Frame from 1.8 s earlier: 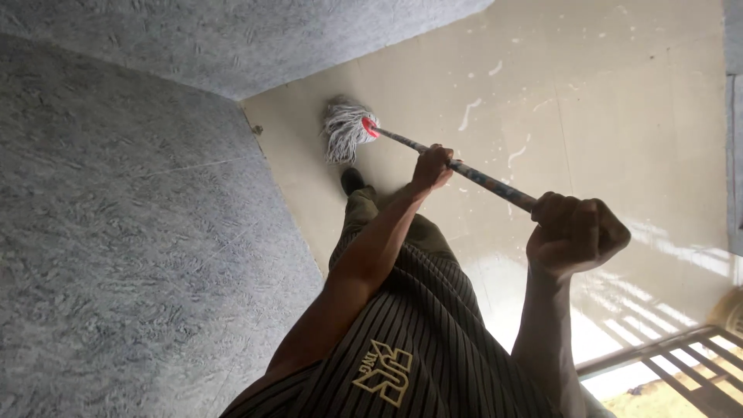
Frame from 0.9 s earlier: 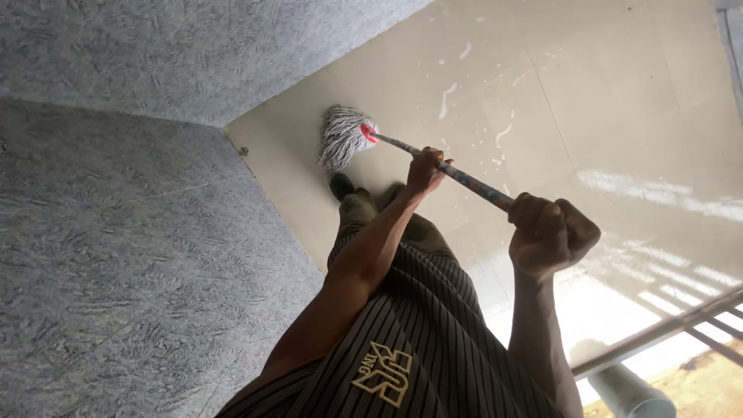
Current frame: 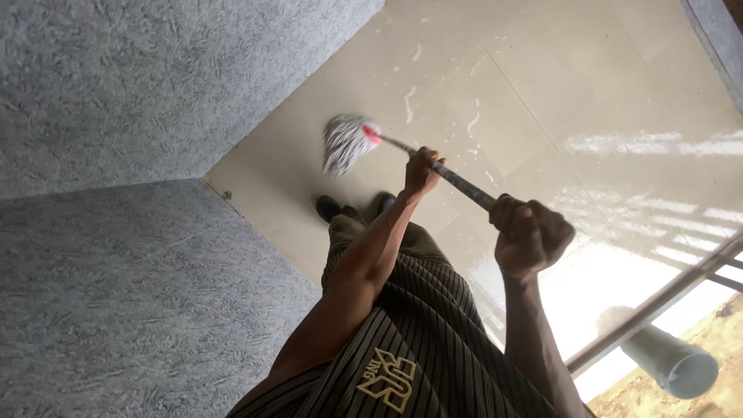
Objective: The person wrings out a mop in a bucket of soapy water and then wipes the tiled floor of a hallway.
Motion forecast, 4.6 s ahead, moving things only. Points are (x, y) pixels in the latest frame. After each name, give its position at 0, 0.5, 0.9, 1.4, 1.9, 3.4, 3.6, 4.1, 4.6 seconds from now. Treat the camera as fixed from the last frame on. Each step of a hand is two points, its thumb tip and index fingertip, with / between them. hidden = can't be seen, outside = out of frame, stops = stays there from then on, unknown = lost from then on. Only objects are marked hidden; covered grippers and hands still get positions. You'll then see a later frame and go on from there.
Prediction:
string mop with floral handle: (409, 150) (374, 153) (346, 181) (420, 133) (386, 156) (424, 84) (460, 57) (518, 23) (463, 61)
left hand: (443, 161)/(435, 162) (417, 159)/(403, 164) (382, 178)/(372, 184) (454, 149)/(440, 153) (420, 161)/(406, 169) (456, 125)/(445, 128) (477, 106)/(469, 111) (513, 92)/(504, 87) (486, 109)/(468, 112)
right hand: (524, 216)/(525, 245) (528, 190)/(514, 197) (458, 170)/(461, 202) (525, 184)/(526, 218) (501, 168)/(507, 198) (637, 26)/(631, 59) (700, 39)/(669, 79) (601, 50)/(573, 76) (626, 48)/(610, 83)

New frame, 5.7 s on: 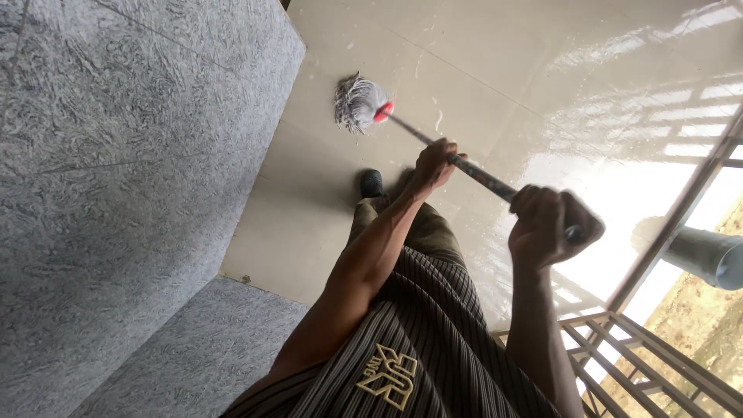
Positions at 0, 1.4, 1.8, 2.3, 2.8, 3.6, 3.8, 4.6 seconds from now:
string mop with floral handle: (426, 140) (392, 178) (378, 188) (400, 73) (334, 125) (322, 97) (348, 59) (326, 107)
left hand: (464, 155)/(449, 157) (418, 170)/(411, 174) (401, 171)/(393, 171) (434, 99)/(420, 103) (382, 131)/(371, 132) (368, 96)/(359, 106) (394, 76)/(382, 81) (374, 119)/(366, 128)
right hand: (555, 192)/(543, 228) (515, 141)/(516, 172) (486, 153)/(493, 177) (508, 116)/(499, 146) (428, 70)/(446, 99) (437, 33)/(441, 70) (457, 53)/(450, 89) (436, 50)/(448, 81)

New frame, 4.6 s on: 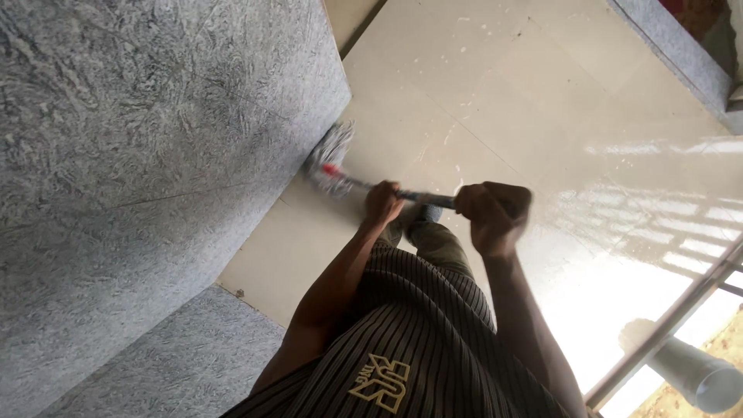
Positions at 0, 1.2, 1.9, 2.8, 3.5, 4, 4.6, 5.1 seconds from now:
string mop with floral handle: (369, 187) (433, 169) (376, 246) (399, 279) (435, 251) (446, 201) (405, 209) (440, 165)
left hand: (405, 192)/(395, 198) (462, 183)/(450, 185) (407, 231)/(397, 231) (426, 255)/(419, 259) (455, 232)/(443, 239) (460, 204)/(448, 209) (421, 215)/(417, 215) (461, 177)/(449, 180)
right hand: (481, 194)/(486, 221) (543, 237)/(537, 263) (494, 265)/(499, 276) (537, 310)/(538, 318) (558, 311)/(570, 337) (576, 243)/(581, 273) (543, 190)/(545, 215) (576, 196)/(562, 218)

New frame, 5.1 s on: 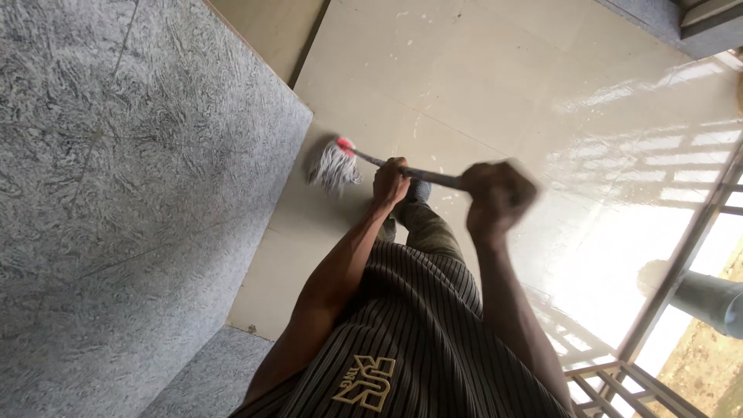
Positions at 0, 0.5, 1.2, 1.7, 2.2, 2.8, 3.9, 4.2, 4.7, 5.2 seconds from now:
string mop with floral handle: (381, 164) (372, 170) (352, 96) (358, 78) (370, 75) (444, 100) (405, 127) (405, 117) (397, 159) (396, 192)
left hand: (415, 168)/(405, 174) (405, 166)/(398, 175) (373, 103)/(366, 108) (381, 100)/(372, 100) (390, 99)/(380, 101) (470, 123)/(455, 127) (433, 130)/(430, 132) (428, 134)/(426, 133) (429, 167)/(421, 168) (422, 192)/(412, 190)
right hand: (491, 166)/(486, 190) (468, 151)/(470, 181) (419, 124)/(418, 137) (439, 98)/(422, 117) (411, 132)/(411, 146) (517, 107)/(504, 142) (581, 108)/(568, 127) (503, 146)/(492, 175) (499, 167)/(504, 203) (500, 182)/(501, 213)

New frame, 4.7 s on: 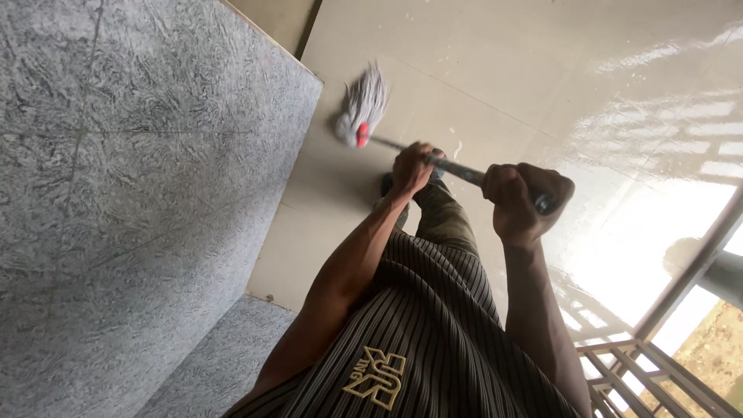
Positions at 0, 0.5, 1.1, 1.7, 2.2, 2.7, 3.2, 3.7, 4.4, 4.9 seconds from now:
string mop with floral handle: (403, 149) (403, 182) (432, 156) (409, 178) (478, 191) (570, 239) (654, 296) (736, 319) outside outside
left hand: (440, 153)/(433, 153) (433, 177)/(423, 174) (461, 166)/(449, 167) (429, 190)/(425, 177) (462, 177)/(455, 175) (543, 226)/(546, 208) (639, 293)/(638, 280) (697, 304)/(707, 288) outside outside
right hand: (513, 169)/(517, 210) (514, 184)/(513, 219) (531, 197)/(521, 235) (441, 187)/(434, 192) (513, 211)/(507, 204) (637, 275)/(612, 271) (697, 320)/(679, 316) outside outside outside

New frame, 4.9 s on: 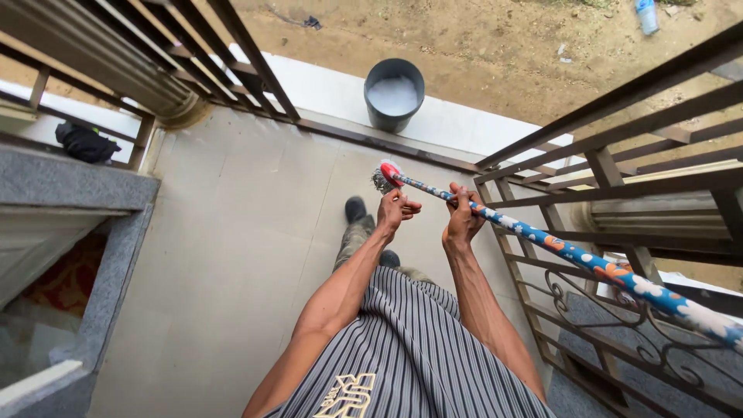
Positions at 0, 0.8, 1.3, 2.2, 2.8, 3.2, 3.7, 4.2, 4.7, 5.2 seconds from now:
string mop with floral handle: (441, 194) (435, 28) (439, 7) outside outside outside outside (444, 0) (415, 42) (424, 53)
left hand: (403, 193)/(407, 200) (424, 79)/(426, 64) (422, 62)/(423, 57) (414, 64)/(411, 60) (403, 53)/(400, 53) (438, 31)/(442, 34) (437, 36)/(438, 38) (434, 31)/(437, 30) (454, 36)/(455, 35) (430, 56)/(434, 56)
right hand: (464, 187)/(455, 197) (457, 27)/(447, 37) outside/(448, 9) outside outside/(420, 2) outside outside outside (413, 39)/(413, 42) (433, 49)/(426, 52)

